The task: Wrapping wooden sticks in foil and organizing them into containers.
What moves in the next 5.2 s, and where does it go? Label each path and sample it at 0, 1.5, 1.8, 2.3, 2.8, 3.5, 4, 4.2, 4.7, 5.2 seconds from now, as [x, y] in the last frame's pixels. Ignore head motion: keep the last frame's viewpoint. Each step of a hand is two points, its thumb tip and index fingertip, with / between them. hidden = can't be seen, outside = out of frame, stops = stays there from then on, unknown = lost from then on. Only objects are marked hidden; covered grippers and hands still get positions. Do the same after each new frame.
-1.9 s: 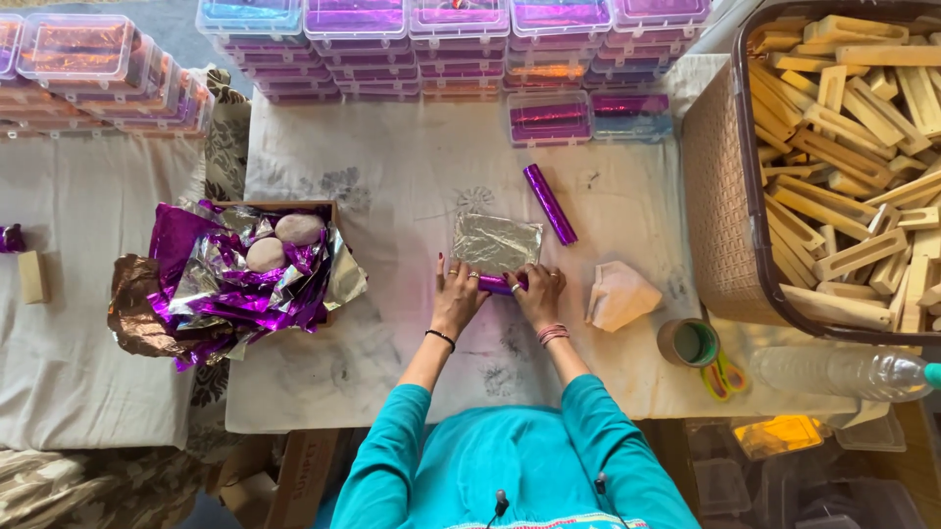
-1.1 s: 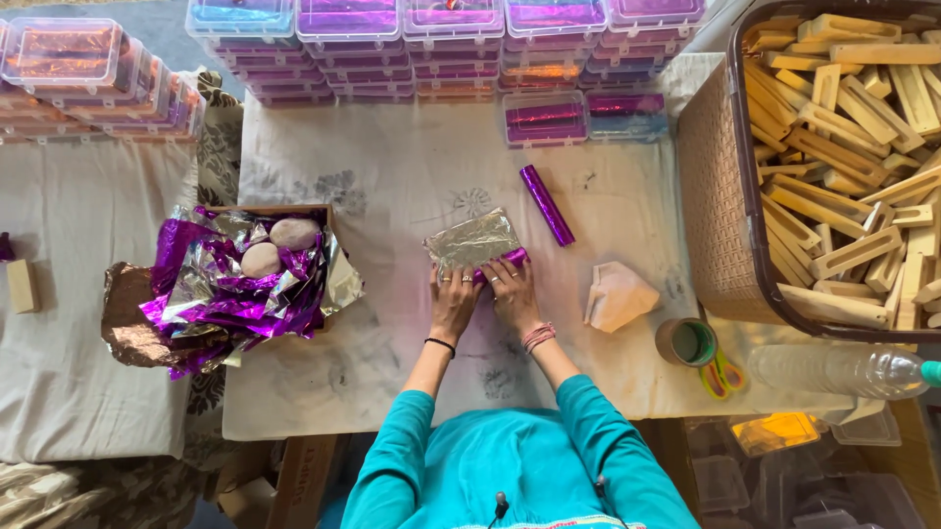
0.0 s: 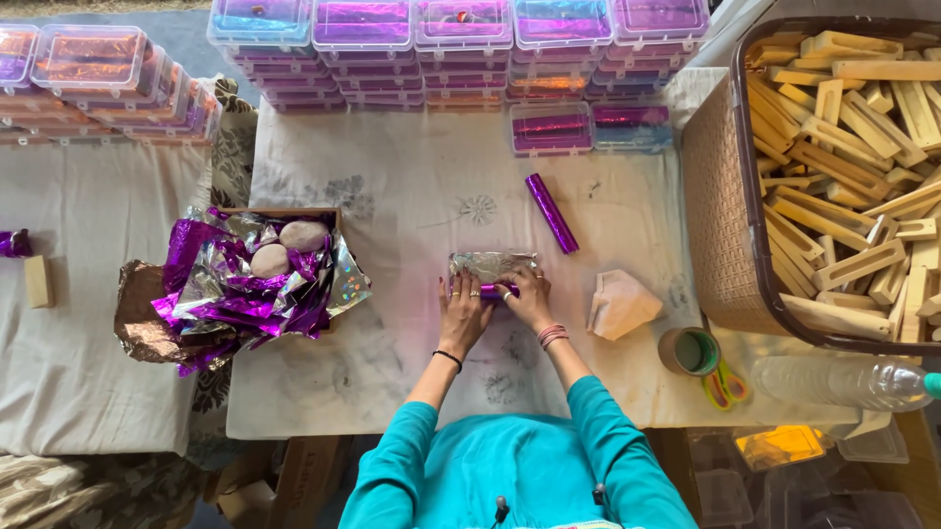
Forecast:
purple foil-wrapped stick: [493, 291] [489, 265] [493, 280] [506, 297] [507, 293] [505, 296] [488, 287] [498, 306] [492, 316] [494, 320]
left hand: [490, 308]/[476, 275] [489, 286]/[482, 253] [474, 282]/[480, 253] [484, 307]/[488, 285] [483, 311]/[480, 288] [480, 316]/[475, 295] [473, 311]/[459, 296] [481, 330]/[465, 314] [483, 341]/[464, 329] [485, 347]/[468, 333]
right hand: [498, 288]/[498, 281] [495, 274]/[499, 255] [501, 289]/[502, 277] [520, 304]/[529, 275] [546, 347]/[561, 319] [579, 400]/[585, 381] [729, 461]/[729, 464] [737, 447]/[735, 449] [748, 431]/[735, 431] [732, 466]/[714, 457]

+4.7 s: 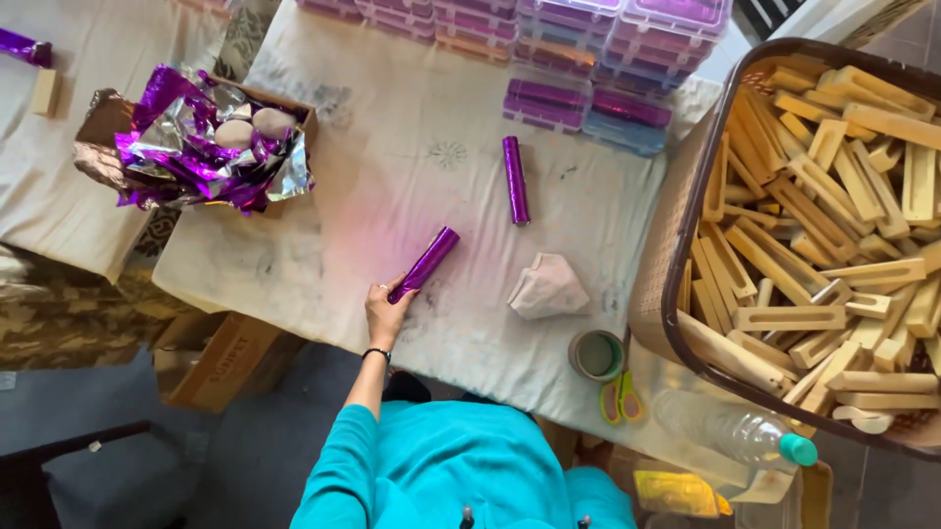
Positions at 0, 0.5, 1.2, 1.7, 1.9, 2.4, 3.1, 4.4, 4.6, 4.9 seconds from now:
purple foil-wrapped stick: [423, 264] [424, 269] [421, 266] [435, 171] [439, 160] [426, 150] [409, 162] stops
clear hinged plastic box: hidden hidden outside [693, 368] [462, 290] [464, 290] [398, 288] [420, 294] [426, 299] [422, 265]
pale pink cloth: [547, 288] [547, 288] [547, 288] [547, 288] [547, 288] [547, 288] [547, 288] [440, 265] [395, 242] [391, 273]
left hand: [416, 290]/[402, 273] [416, 297]/[408, 279] [415, 292]/[414, 275] [421, 192]/[418, 180] [425, 178]/[422, 167] [415, 182]/[387, 162] [407, 302]/[406, 264] [398, 289]/[397, 304] [398, 290]/[390, 306] [378, 258]/[392, 269]
right hand: [649, 473]/[640, 470] [630, 505]/[618, 492] outside [619, 425]/[603, 428] [485, 336]/[473, 342] [488, 325]/[488, 323] [442, 312]/[433, 299] [445, 264]/[443, 249] [408, 269]/[393, 242] [409, 290]/[394, 278]

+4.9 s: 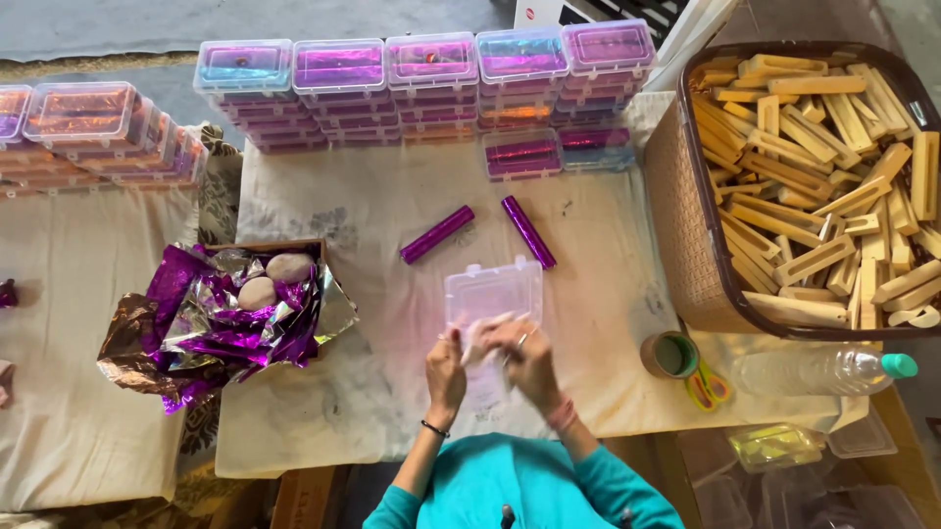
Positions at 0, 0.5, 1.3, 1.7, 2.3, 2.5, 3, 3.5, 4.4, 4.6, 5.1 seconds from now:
clear hinged plastic box: [494, 320] [509, 310] [525, 306] [508, 330] [511, 315] [485, 319] [480, 319] [499, 326] [475, 317] [490, 327] [495, 310]
pale pink cloth: [493, 336] [491, 350] [505, 341] [539, 348] [483, 336] [521, 310] [512, 305] [466, 307] [531, 307] [534, 339] [492, 358]
left hand: [454, 330]/[463, 336] [467, 320]/[486, 312] [475, 335]/[491, 308] [463, 326]/[480, 327] [462, 337]/[478, 329] [447, 325]/[470, 312] [442, 322]/[463, 308] [464, 344]/[471, 357] [426, 327]/[454, 338] [431, 325]/[452, 319] [470, 330]/[486, 312]
right hand: [503, 346]/[490, 341] [491, 361]/[485, 344] [500, 358]/[505, 331] [556, 351]/[541, 343] [475, 358]/[474, 339] [510, 316]/[511, 303] [509, 310]/[510, 288] [469, 312]/[463, 291] [548, 307]/[538, 297] [552, 313]/[537, 318] [492, 353]/[490, 350]

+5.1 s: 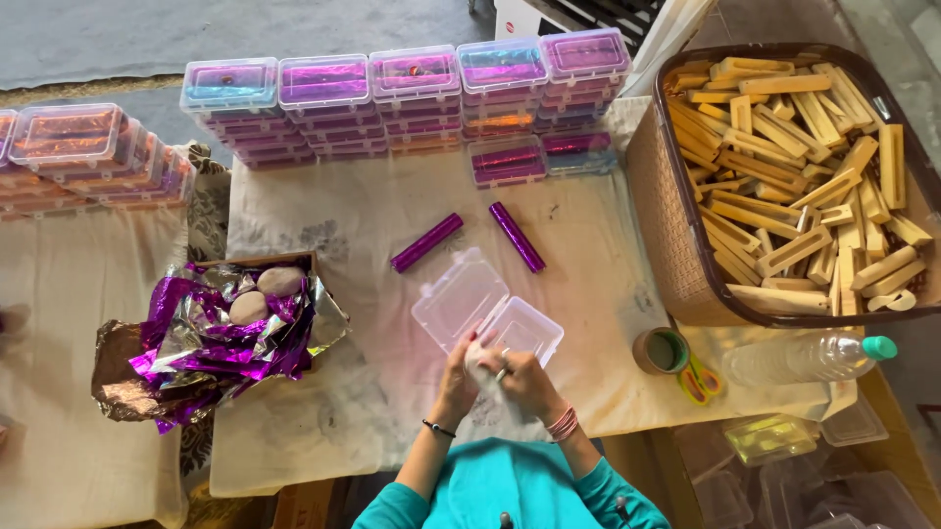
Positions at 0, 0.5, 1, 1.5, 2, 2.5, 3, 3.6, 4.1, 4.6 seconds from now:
clear hinged plastic box: [488, 319] [525, 341] [527, 345] [522, 323] [486, 326] [491, 323] [491, 317] [473, 328] stops
pale pink cloth: [487, 366] [487, 305] [460, 319] [513, 291] [566, 306] [512, 346] [500, 344] [591, 320] [609, 310] [609, 310]
left hand: [464, 339]/[480, 322] [514, 377]/[509, 341] [502, 375]/[503, 353] [487, 342]/[490, 327] [457, 335]/[462, 330] [457, 333]/[470, 324] [452, 327]/[467, 322] [437, 330]/[442, 336] [468, 343]/[426, 316] [460, 355]/[427, 327]
right hand: [486, 361]/[485, 358] [497, 358]/[479, 320] [487, 356]/[457, 334] [534, 340]/[536, 315] [577, 311]/[587, 293] [519, 351]/[521, 333] [513, 348]/[507, 333] [595, 327]/[609, 321] [555, 310]/[571, 291] [525, 253]/[530, 242]

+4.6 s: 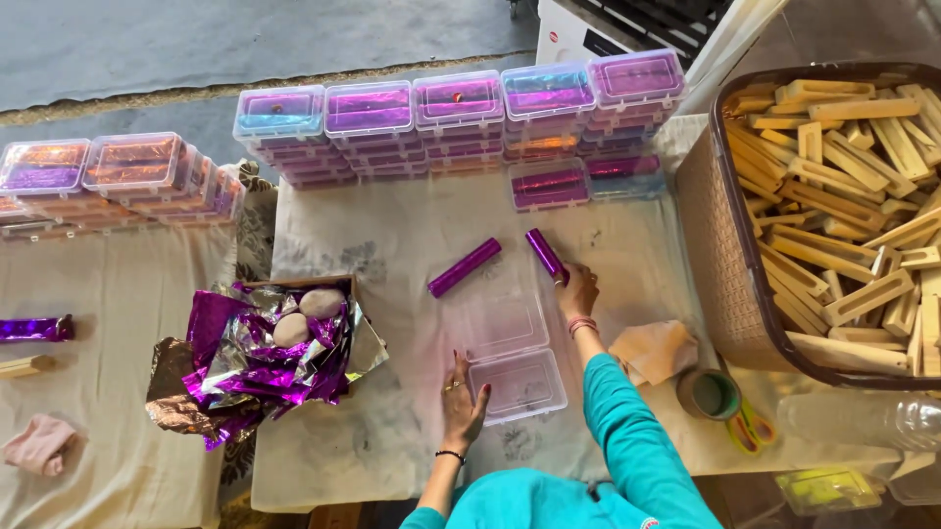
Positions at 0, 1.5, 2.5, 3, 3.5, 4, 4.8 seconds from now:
purple foil-wrapped stick: [550, 260] [514, 385] [515, 386] [516, 388] [518, 393] [519, 387] [536, 341]
clear hinged plastic box: [507, 354] [516, 348] [513, 347] [513, 347] [522, 354] [520, 343] [528, 296]
left hand: [489, 384]/[456, 352] [472, 374]/[472, 350] [467, 375]/[468, 352] [469, 374]/[467, 351] [472, 371]/[466, 350] [473, 369]/[465, 346] [494, 382]/[474, 348]
right hand: [558, 275]/[565, 263] [531, 382]/[524, 369] [497, 396]/[488, 375] [498, 394]/[489, 382] [497, 393]/[495, 379] [508, 402]/[495, 375] [522, 355]/[510, 332]

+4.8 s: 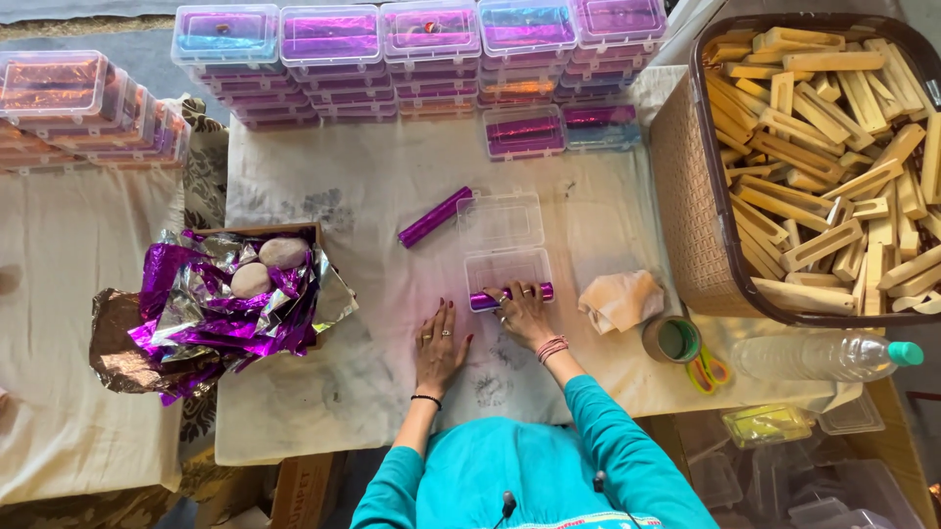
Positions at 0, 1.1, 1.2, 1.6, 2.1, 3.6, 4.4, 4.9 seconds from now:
purple foil-wrapped stick: [435, 216] [438, 214] [438, 232] [444, 333] [488, 341] [521, 268] [504, 272] [507, 272]
left hand: [469, 337]/[449, 303] [418, 238]/[416, 227] [424, 263]/[419, 247] [445, 355]/[445, 347] [484, 368]/[484, 351] [461, 348]/[465, 340] [486, 341]/[469, 299] [483, 337]/[465, 298]
right hand: [497, 311]/[486, 288] [515, 382]/[516, 347] [514, 385]/[515, 351] [493, 370]/[491, 358] [489, 332]/[478, 336] [519, 269]/[510, 263] [497, 275]/[494, 273] [500, 279]/[494, 269]

